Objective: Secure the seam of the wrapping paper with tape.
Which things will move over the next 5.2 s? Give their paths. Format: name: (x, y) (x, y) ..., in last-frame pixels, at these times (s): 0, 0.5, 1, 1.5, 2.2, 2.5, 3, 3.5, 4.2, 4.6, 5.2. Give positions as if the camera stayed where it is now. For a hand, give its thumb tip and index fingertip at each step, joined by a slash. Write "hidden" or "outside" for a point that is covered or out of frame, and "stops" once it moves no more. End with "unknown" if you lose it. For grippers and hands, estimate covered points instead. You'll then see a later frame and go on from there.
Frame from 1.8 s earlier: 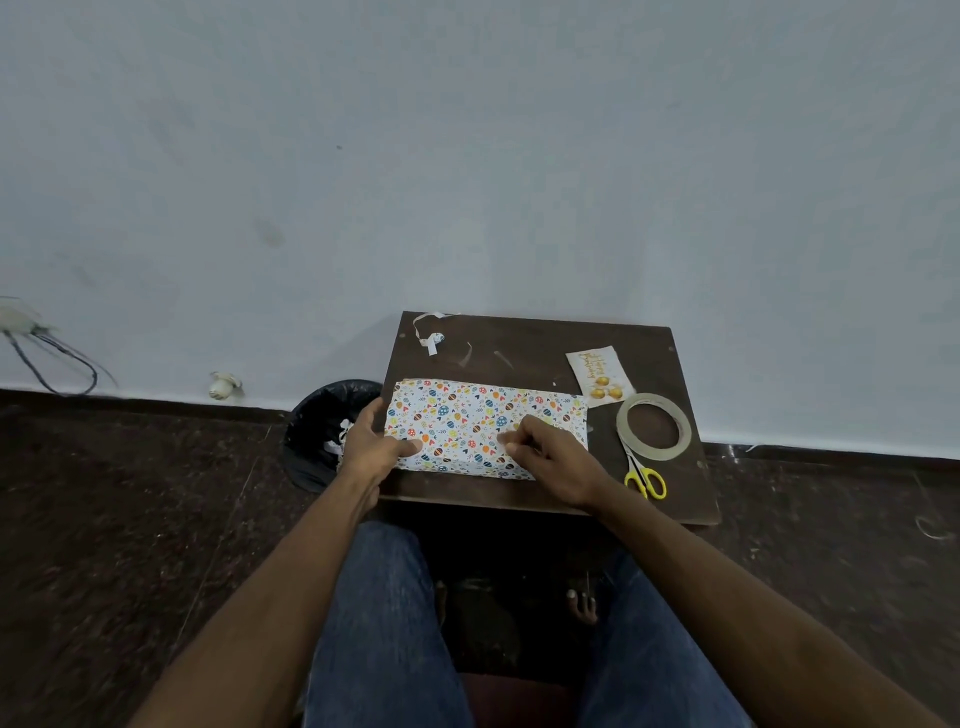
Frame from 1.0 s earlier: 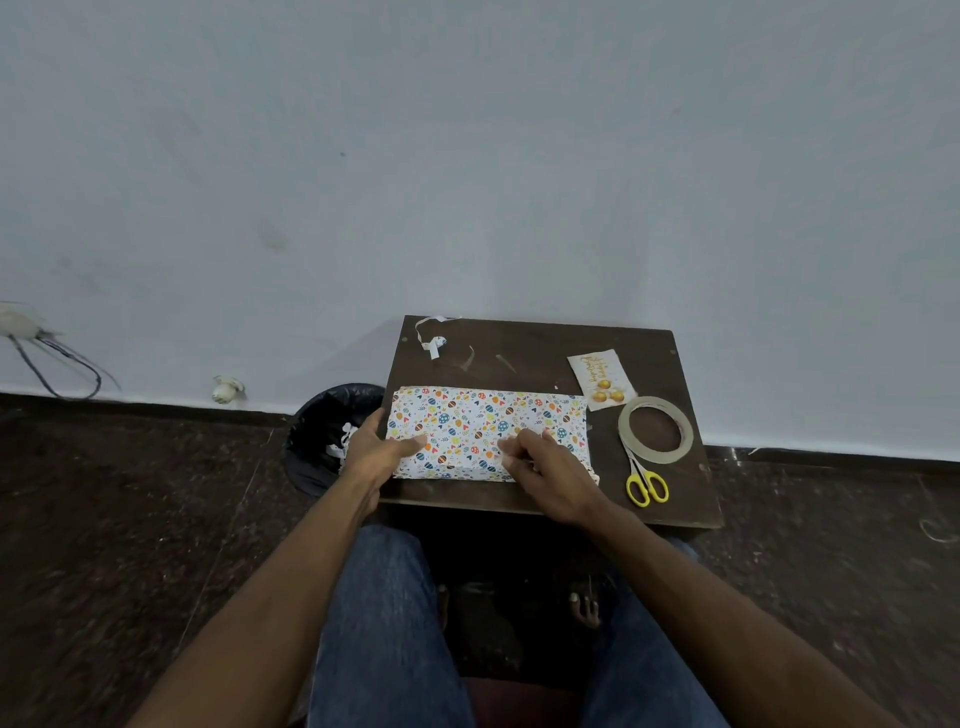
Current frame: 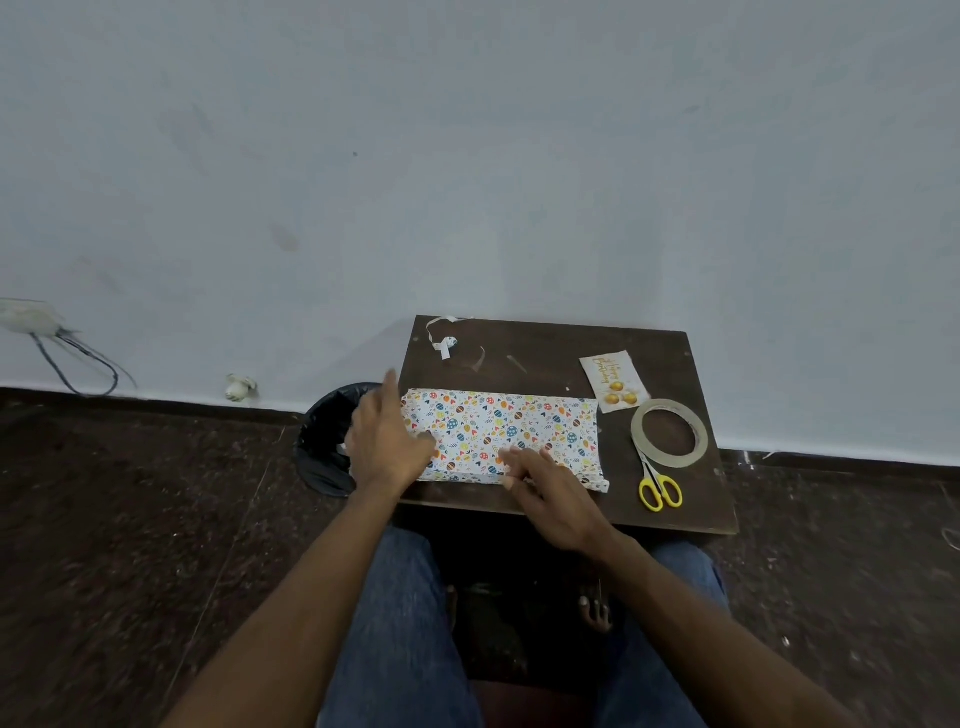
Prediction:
left hand: (429, 435)/(390, 370) (505, 427)/(518, 397) (504, 463)/(499, 411) (509, 476)/(499, 412) stops
right hand: (507, 478)/(506, 476) (512, 478)/(512, 485) (526, 465)/(535, 477) (562, 465)/(560, 479) (546, 466)/(551, 490) (544, 465)/(548, 485) (545, 469)/(545, 487) (545, 466)/(552, 488) (559, 484)/(566, 453) (560, 492)/(573, 449) (656, 451)/(652, 450)

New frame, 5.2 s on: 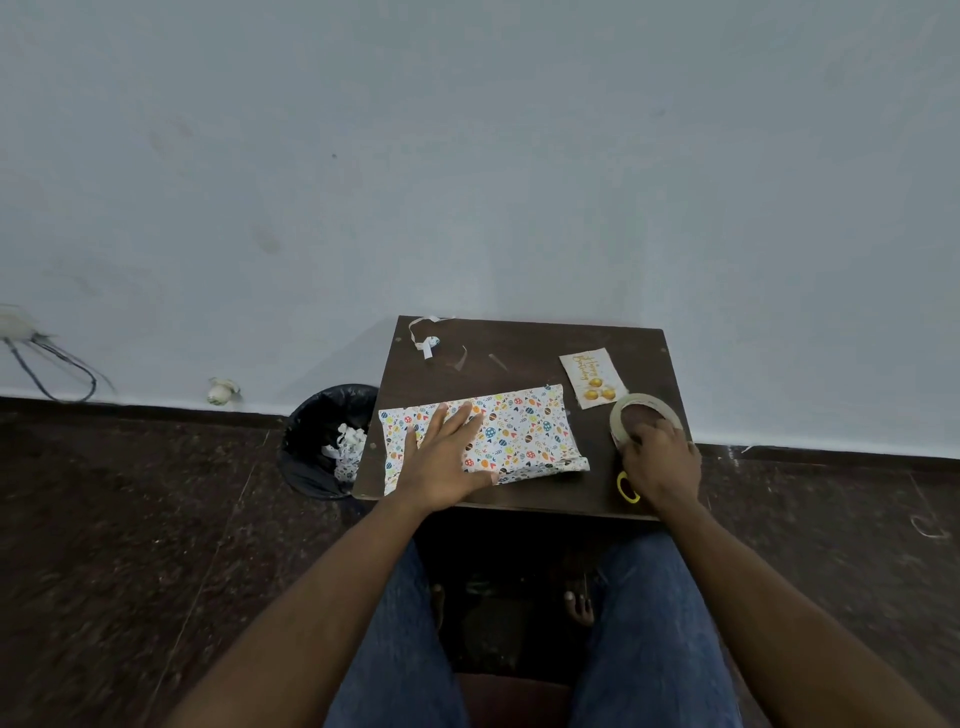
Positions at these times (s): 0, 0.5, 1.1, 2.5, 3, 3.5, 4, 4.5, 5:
roll of clear tape: (645, 423) (593, 410) (555, 432) (542, 472) (542, 471) (543, 458) (540, 458) (532, 451) (522, 460)
left hand: (496, 470)/(480, 409) (525, 418)/(523, 405) (520, 423)/(525, 426) (525, 432)/(523, 411) (525, 430)/(532, 437) (528, 417)/(536, 419) (524, 427)/(532, 429) (522, 431)/(526, 408) (511, 421)/(517, 401)
right hand: (634, 444)/(631, 443) (588, 435)/(587, 424) (547, 455)/(545, 453) (537, 455)/(527, 433) (532, 455)/(539, 414) (534, 449)/(541, 416) (532, 459)/(541, 412) (521, 471)/(539, 410) (592, 461)/(589, 451)

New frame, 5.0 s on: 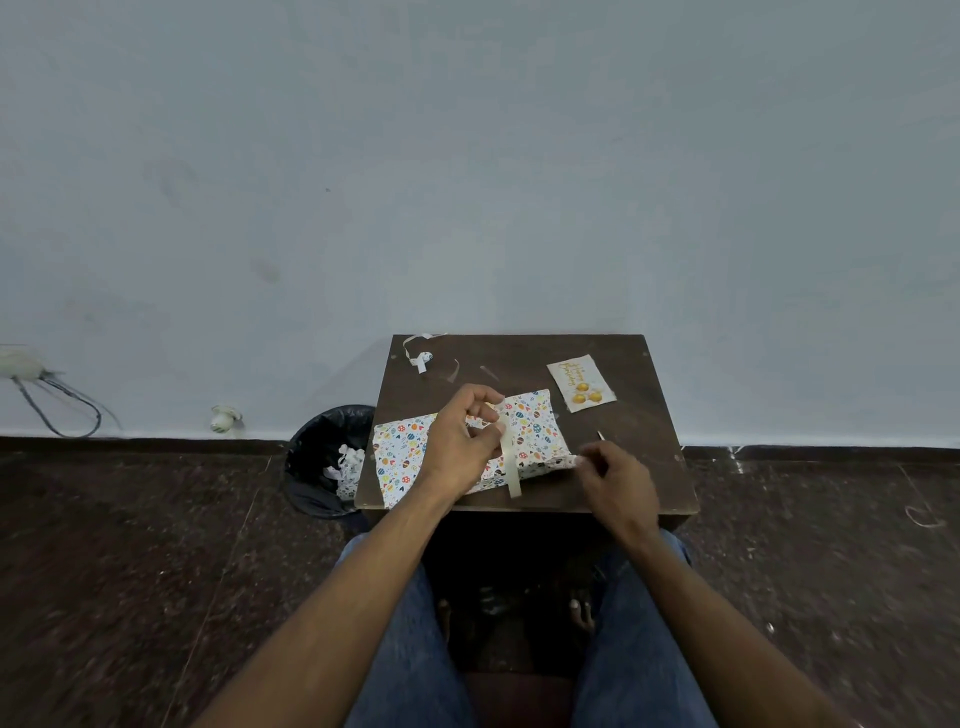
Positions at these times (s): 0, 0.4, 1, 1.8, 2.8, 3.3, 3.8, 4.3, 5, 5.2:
roll of clear tape: (510, 455) (508, 459) (508, 461) (505, 479) (508, 484) (512, 480) (519, 479) (528, 453) (602, 420) (623, 422)
yellow-handled scissors: (607, 447) (616, 462) (608, 470) (550, 466) (556, 470) (578, 463) (613, 462) stops
left hand: (499, 421)/(503, 400) (498, 422)/(505, 402) (501, 426)/(508, 403) (501, 443)/(510, 420) (504, 448)/(515, 424) (509, 443)/(516, 416) (513, 449)/(517, 405) (515, 426)/(499, 391) (498, 442)/(499, 410) (497, 447)/(500, 415)
right hand: (579, 457)/(576, 449) (613, 476)/(636, 478) (605, 476)/(617, 489) (559, 482)/(572, 478) (562, 485)/(567, 478) (579, 474)/(599, 484) (611, 479)/(627, 481) (513, 486)/(535, 484) (595, 444)/(606, 443) (608, 441)/(619, 443)

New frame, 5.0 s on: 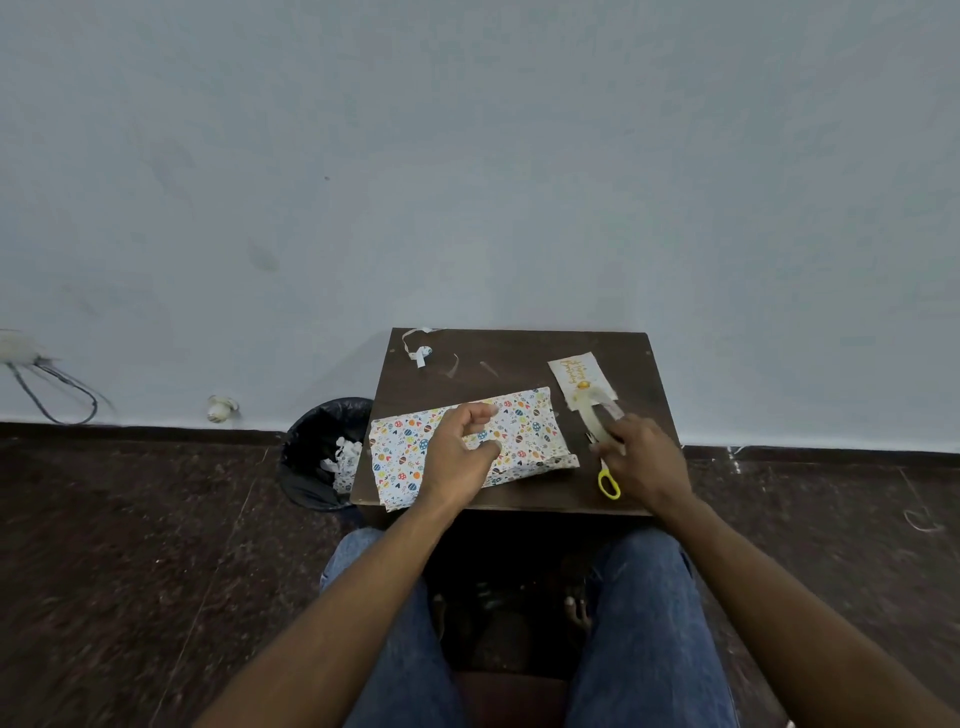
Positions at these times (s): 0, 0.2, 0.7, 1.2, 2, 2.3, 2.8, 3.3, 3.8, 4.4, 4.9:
roll of clear tape: (603, 420) (624, 423) (619, 430) stops
small piece of clear tape: hidden hidden (498, 427) (497, 438) (492, 486) (486, 481) (489, 472) (489, 479) hidden hidden hidden
left hand: (496, 441)/(498, 409) (495, 446)/(498, 414) (487, 462)/(502, 429) (484, 467)/(498, 436) (459, 477)/(456, 437) (456, 478)/(455, 436) (457, 478)/(456, 436) (457, 478)/(456, 436) (455, 478)/(457, 439) (458, 483)/(456, 440) (459, 473)/(457, 441)
right hand: (595, 445)/(606, 444) (608, 441)/(619, 443) (533, 425)/(531, 436) (495, 439)/(500, 453) (487, 475)/(494, 492) (483, 471)/(488, 488) (483, 460)/(493, 481) (486, 472)/(490, 490) (484, 470)/(496, 492) (489, 485)/(499, 494) (593, 439)/(603, 429)

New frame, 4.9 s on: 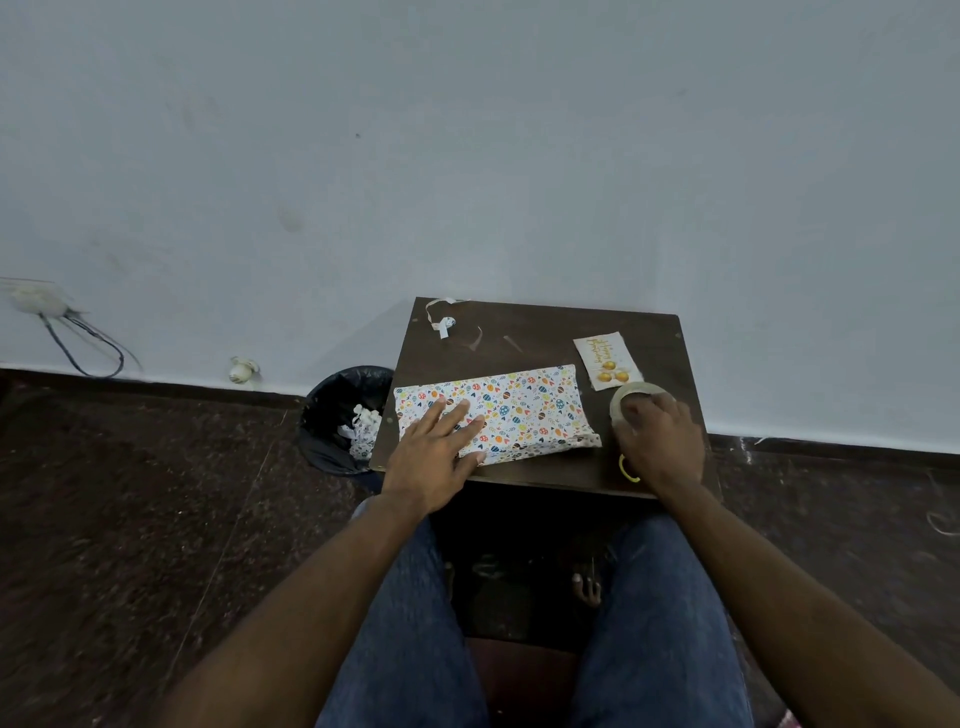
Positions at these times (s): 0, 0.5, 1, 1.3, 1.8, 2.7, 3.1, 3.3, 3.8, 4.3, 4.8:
roll of clear tape: (645, 413) (637, 406) (550, 405) (543, 412) (546, 430) (547, 438) (542, 442) (537, 443) (543, 453) (555, 453) (542, 438)
left hand: (481, 447)/(479, 415) (484, 454)/(482, 413) (512, 393)/(525, 387) (505, 399)/(516, 401) (490, 408)/(488, 424) (506, 408)/(502, 421) (524, 406)/(522, 415) (523, 418)/(525, 405) (527, 417)/(534, 413) (543, 416)/(544, 414) (537, 418)/(535, 385)
right hand: (618, 421)/(629, 412) (627, 424)/(627, 425) (535, 432)/(539, 422) (529, 449)/(535, 438) (531, 461)/(537, 458) (535, 460)/(540, 457) (535, 448)/(531, 405) (533, 451)/(525, 411) (531, 452)/(527, 405) (543, 439)/(553, 396) (535, 453)/(548, 402)

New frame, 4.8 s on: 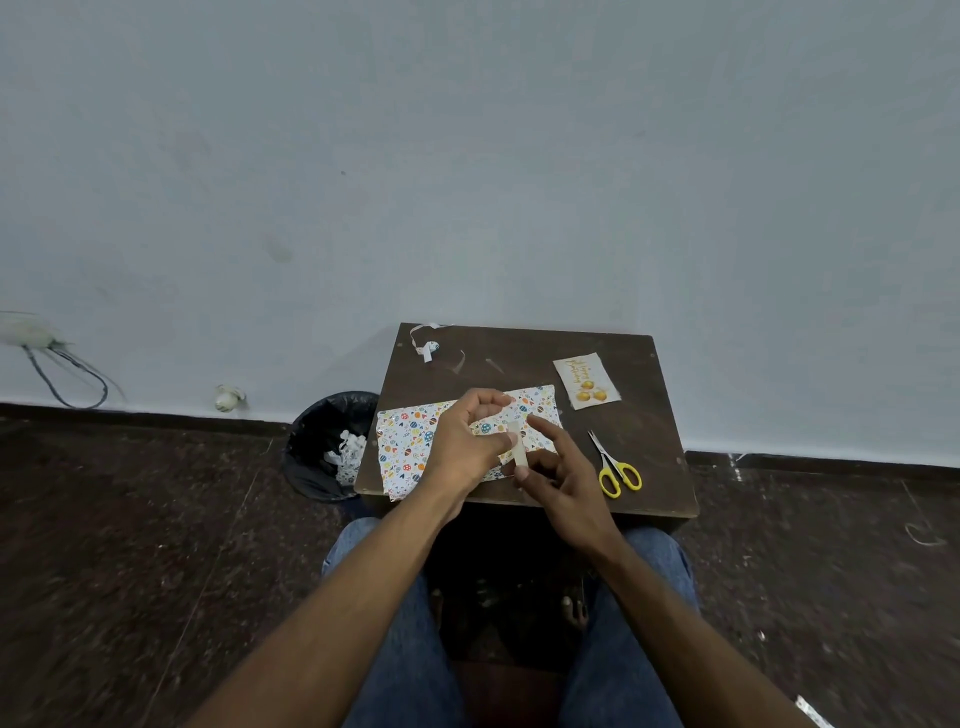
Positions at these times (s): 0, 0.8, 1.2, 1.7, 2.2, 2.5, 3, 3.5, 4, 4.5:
roll of clear tape: (519, 453) (517, 466) (522, 470) (519, 478) (519, 483) (520, 482) (523, 488) (526, 492) (527, 486) (528, 481)
yellow-handled scissors: (610, 464) (609, 465) (610, 470) (581, 461) (574, 473) (579, 476) (568, 473) (570, 477) (618, 468) (618, 469)
left hand: (514, 435)/(511, 403) (510, 436)/(511, 406) (516, 443)/(520, 412) (521, 451)/(528, 421) (521, 455)/(528, 424) (519, 455)/(523, 423) (526, 462)/(533, 432) (527, 465)/(534, 430) (526, 462)/(529, 415) (530, 443)/(517, 396)
right hand: (514, 468)/(525, 419) (608, 479)/(631, 481) (603, 477)/(616, 491) (590, 478)/(602, 486) (585, 489)/(594, 492) (592, 495)/(601, 498) (579, 493)/(587, 490) (579, 498)/(586, 493) (618, 479)/(647, 497) (617, 478)/(625, 487)

